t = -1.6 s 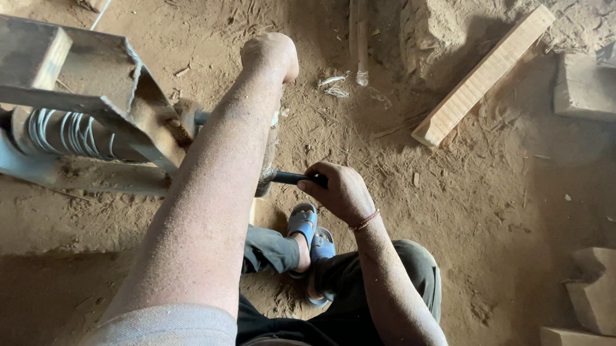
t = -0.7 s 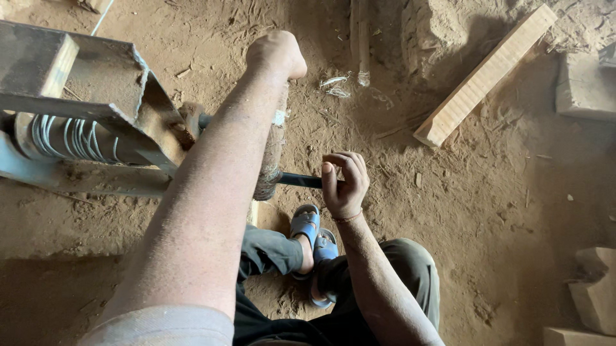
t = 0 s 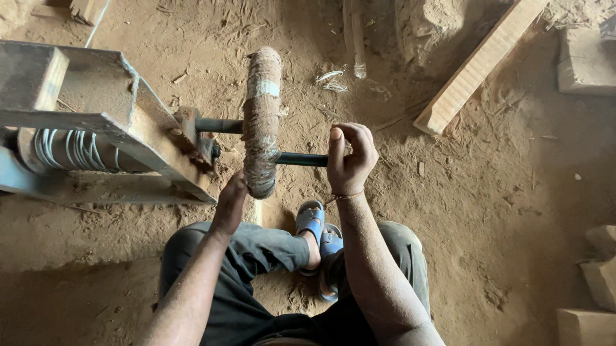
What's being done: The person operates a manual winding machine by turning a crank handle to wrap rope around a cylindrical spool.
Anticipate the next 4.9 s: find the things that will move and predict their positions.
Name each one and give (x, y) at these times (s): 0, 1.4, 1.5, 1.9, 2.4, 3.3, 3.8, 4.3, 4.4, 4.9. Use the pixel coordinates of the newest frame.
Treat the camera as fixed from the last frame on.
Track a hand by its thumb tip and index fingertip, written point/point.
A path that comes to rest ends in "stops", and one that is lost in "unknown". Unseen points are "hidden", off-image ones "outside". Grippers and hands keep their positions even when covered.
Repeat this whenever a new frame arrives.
left hand: (241, 180)/(248, 161) (251, 158)/(266, 156) (252, 156)/(265, 158) (250, 158)/(266, 156) (249, 158)/(266, 155) (239, 155)/(261, 150) (239, 156)/(259, 149) (252, 168)/(248, 142) (254, 172)/(250, 142) (259, 181)/(259, 155)
right hand: (337, 128)/(337, 128) (337, 101)/(334, 112) (336, 98)/(333, 113) (332, 77)/(329, 90) (333, 70)/(329, 87) (334, 53)/(333, 71) (336, 37)/(335, 61) (333, 29)/(332, 51) stops

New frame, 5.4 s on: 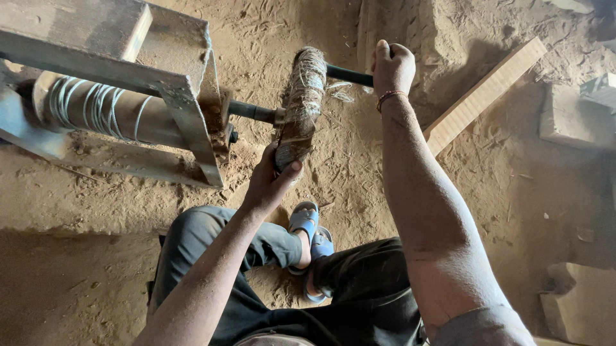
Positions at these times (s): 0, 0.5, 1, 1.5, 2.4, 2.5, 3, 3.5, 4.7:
left hand: (298, 165)/(290, 151) (302, 152)/(294, 146) (309, 174)/(284, 123) (306, 172)/(289, 136) (312, 149)/(299, 127) (314, 146)/(302, 128) (310, 148)/(294, 122) (306, 160)/(286, 142) (317, 115)/(319, 55)
right hand: (383, 40)/(375, 59) (381, 38)/(374, 55) (382, 39)/(376, 55) (351, 52)/(361, 64) (329, 72)/(342, 72) (329, 73)/(340, 74) (328, 72)/(341, 72) (327, 74)/(338, 76) (330, 78)/(337, 77)

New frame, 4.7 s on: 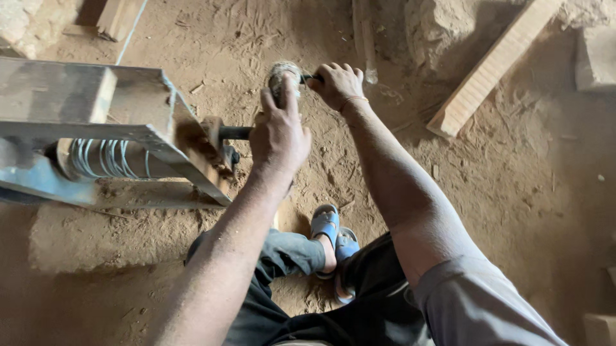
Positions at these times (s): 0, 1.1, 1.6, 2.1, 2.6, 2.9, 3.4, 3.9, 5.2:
rope-wrapped crank wheel with black handle: (285, 120) (279, 129) (275, 132) (275, 138) stops
left hand: (296, 125)/(280, 70) (281, 111)/(277, 62) (283, 101)/(269, 65) (282, 99)/(270, 82) (288, 94)/(274, 75) (289, 95)/(275, 74) (283, 90)/(276, 86) (287, 84)/(280, 89) (280, 109)/(269, 55)
right hand: (309, 83)/(318, 79) (269, 158)/(255, 159) (276, 158)/(261, 164) (278, 161)/(264, 171) (317, 110)/(328, 88) (305, 108)/(316, 88) (304, 115)/(314, 100) (304, 121)/(313, 111) (300, 140)/(308, 126)

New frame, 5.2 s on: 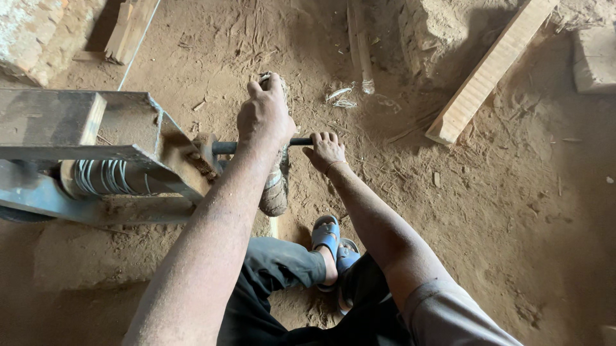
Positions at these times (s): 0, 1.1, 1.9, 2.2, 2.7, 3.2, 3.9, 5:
left hand: (278, 123)/(266, 73) (280, 102)/(270, 78) (283, 104)/(267, 81) (280, 146)/(267, 103) (276, 129)/(266, 82) (276, 116)/(264, 84) (275, 103)/(266, 92) (287, 120)/(277, 99)
right hand: (303, 150)/(311, 137) (300, 159)/(313, 155) (298, 163)/(312, 163) (296, 164)/(311, 162) (298, 172)/(312, 172) (297, 182)/(311, 180) (297, 191)/(312, 191) (296, 196)/(310, 198)

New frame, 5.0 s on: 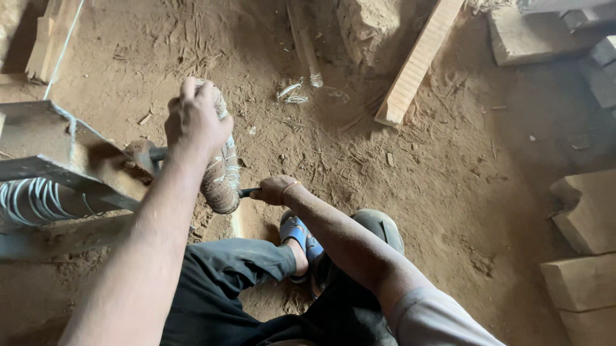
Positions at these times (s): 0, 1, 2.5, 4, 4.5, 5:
left hand: (222, 120)/(209, 100) (220, 139)/(194, 94) (208, 117)/(195, 89) (205, 107)/(195, 91) (209, 109)/(199, 85) (218, 141)/(184, 97)

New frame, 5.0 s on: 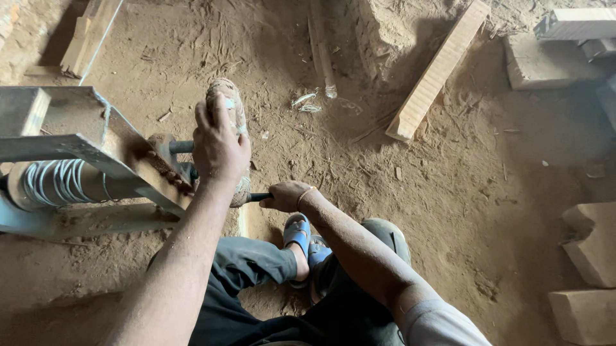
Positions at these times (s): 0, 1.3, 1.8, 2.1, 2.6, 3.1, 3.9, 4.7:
left hand: (239, 137)/(213, 92) (229, 114)/(214, 75) (230, 107)/(219, 80) (234, 98)/(227, 90) (238, 104)/(235, 101) (236, 105)/(232, 102) (238, 97)/(232, 90) (243, 103)/(235, 103)
right hand: (260, 205)/(274, 202) (263, 207)/(275, 199) (265, 198)/(270, 191) (265, 194)/(266, 184) (265, 183)/(266, 171) (265, 182)/(268, 171) (273, 189)/(280, 178) (268, 164)/(283, 153)

